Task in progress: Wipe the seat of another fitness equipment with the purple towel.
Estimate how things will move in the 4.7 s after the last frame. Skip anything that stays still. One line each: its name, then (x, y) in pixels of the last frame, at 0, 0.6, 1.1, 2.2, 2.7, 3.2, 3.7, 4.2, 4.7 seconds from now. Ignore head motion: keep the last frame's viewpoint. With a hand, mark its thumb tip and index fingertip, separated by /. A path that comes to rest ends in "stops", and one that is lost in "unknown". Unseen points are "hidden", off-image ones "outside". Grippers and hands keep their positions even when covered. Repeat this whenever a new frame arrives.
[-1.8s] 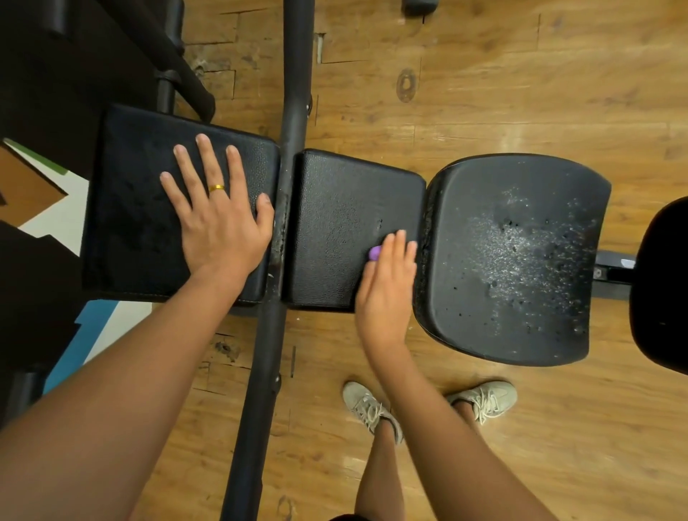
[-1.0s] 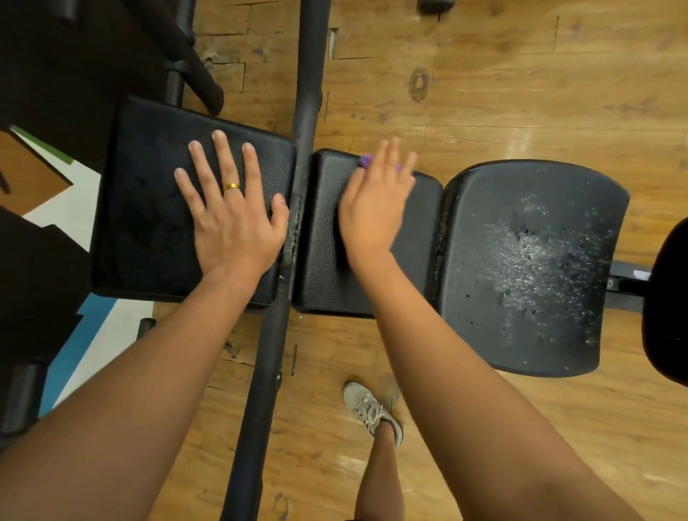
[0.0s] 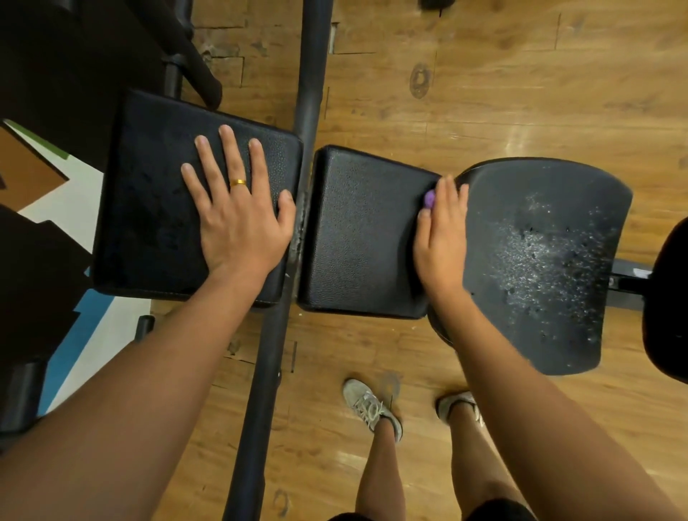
purple towel: (430, 199) (328, 190) (380, 174) (371, 225) (352, 269) (396, 260) (362, 227) (319, 164) (334, 297)
right hand: (426, 213)/(442, 189) (328, 206)/(342, 172) (375, 187)/(396, 161) (369, 233)/(385, 201) (348, 282)/(365, 243) (393, 271)/(411, 244) (354, 242)/(376, 209) (321, 178)/(334, 145) (335, 315)/(333, 274)

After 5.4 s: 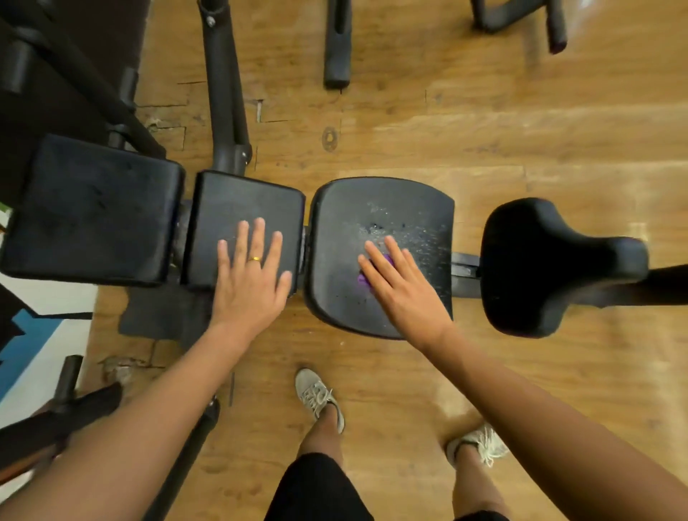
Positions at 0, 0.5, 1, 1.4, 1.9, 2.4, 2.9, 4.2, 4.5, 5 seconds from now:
purple towel: (365, 278) (586, 293) (571, 212) (473, 186) (384, 175) (347, 202) (355, 201) (358, 194) (356, 196) (341, 196)
left hand: (287, 273)/(275, 235) (524, 304)/(492, 259) (506, 262)/(454, 242) (454, 260)/(406, 258) (404, 245)/(370, 256) (382, 264)/(348, 271) stops
right hand: (391, 289)/(370, 251) (611, 300)/(589, 253) (595, 213)/(562, 172) (495, 179)/(453, 160) (397, 173)/(371, 161) (353, 200)/(332, 190) (362, 204)/(340, 193) (367, 200)/(346, 188) (365, 193)/(356, 193) (351, 193)/(339, 192)

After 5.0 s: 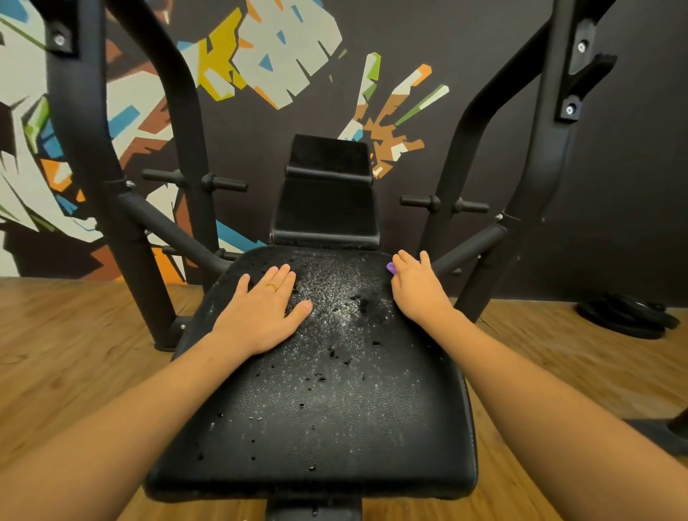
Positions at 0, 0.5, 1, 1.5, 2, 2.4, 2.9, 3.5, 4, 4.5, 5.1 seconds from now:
purple towel: (391, 267) (391, 264) (400, 281) (405, 301) (405, 313) (404, 317) (405, 316) (409, 329) (410, 333) (422, 390) (419, 447)
right hand: (398, 274)/(397, 272) (399, 266)/(398, 275) (406, 282)/(406, 289) (411, 302)/(412, 308) (412, 320)/(414, 324) (411, 325)/(411, 325) (412, 323)/(412, 323) (416, 338)/(414, 333) (416, 342)/(412, 328) (427, 399)/(420, 361) (424, 468)/(402, 426)

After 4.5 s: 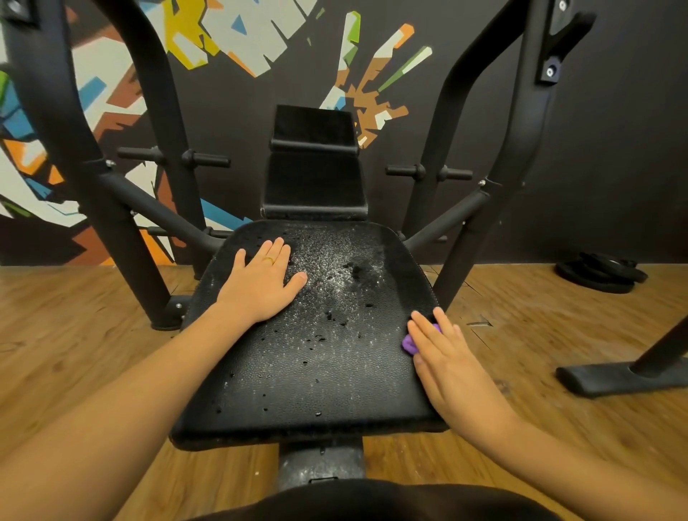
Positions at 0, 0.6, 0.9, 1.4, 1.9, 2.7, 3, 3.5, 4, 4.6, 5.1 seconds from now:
purple towel: (412, 344) (410, 391) (330, 408) (331, 409) (336, 400) (368, 389) (378, 407) (350, 419) (321, 432) (224, 405) (190, 385)
left hand: (303, 271)/(286, 241) (303, 271)/(285, 242) (302, 270)/(286, 241) (303, 272)/(286, 242) (299, 271)/(285, 244) (390, 419)/(413, 383) (391, 414)/(409, 377) (382, 414)/(403, 372) (325, 419)/(344, 376) (231, 400)/(237, 349) (216, 374)/(215, 327)
right hand: (416, 351)/(409, 319) (415, 407)/(395, 375) (345, 413)/(317, 387) (339, 410)/(312, 388) (348, 409)/(316, 366) (409, 303)/(407, 287) (403, 303)/(408, 296) (402, 302)/(410, 291) (399, 302)/(408, 286) (382, 307)/(386, 270) (367, 323)/(370, 292)

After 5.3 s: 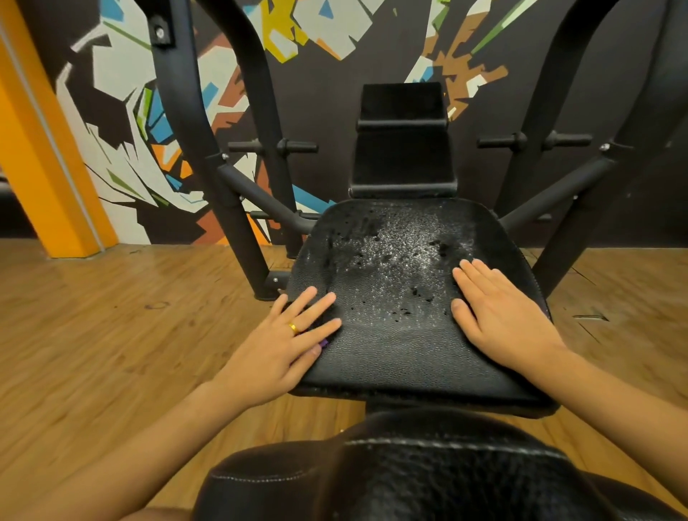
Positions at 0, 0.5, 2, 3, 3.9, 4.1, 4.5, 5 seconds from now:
purple towel: (323, 343) (308, 307) (303, 291) (314, 260) (326, 227) (337, 206) (325, 233) (330, 215)
left hand: (320, 343)/(337, 321) (310, 313)/(307, 278) (305, 299)/(318, 278) (316, 257)/(315, 236) (328, 226)/(326, 210) (336, 208)/(333, 204) (323, 238)/(324, 231) (329, 217)/(328, 226)

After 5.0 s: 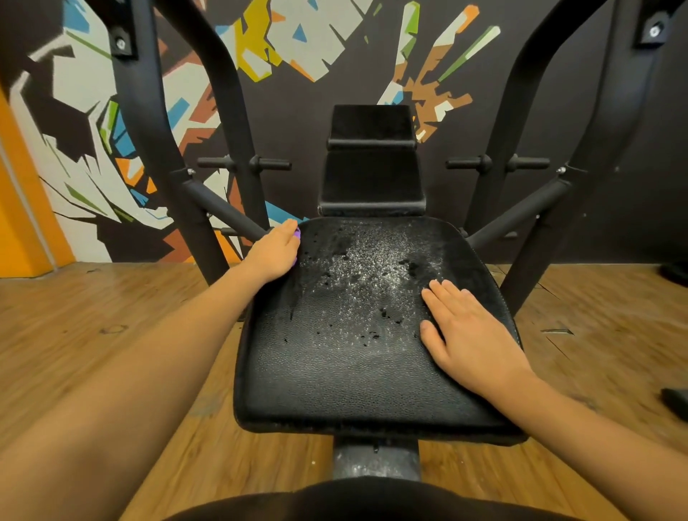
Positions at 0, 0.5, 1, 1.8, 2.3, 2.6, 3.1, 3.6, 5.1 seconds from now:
purple towel: (297, 233) (280, 286) (307, 228) (300, 248) (294, 256) (286, 287) (289, 298) (292, 291) (373, 376)
left hand: (295, 235)/(295, 244) (279, 290)/(277, 263) (305, 231)/(301, 224) (298, 252)/(294, 239) (292, 263)/(286, 249) (287, 289)/(283, 263) (289, 304)/(282, 274) (294, 298)/(286, 269) (380, 389)/(381, 331)

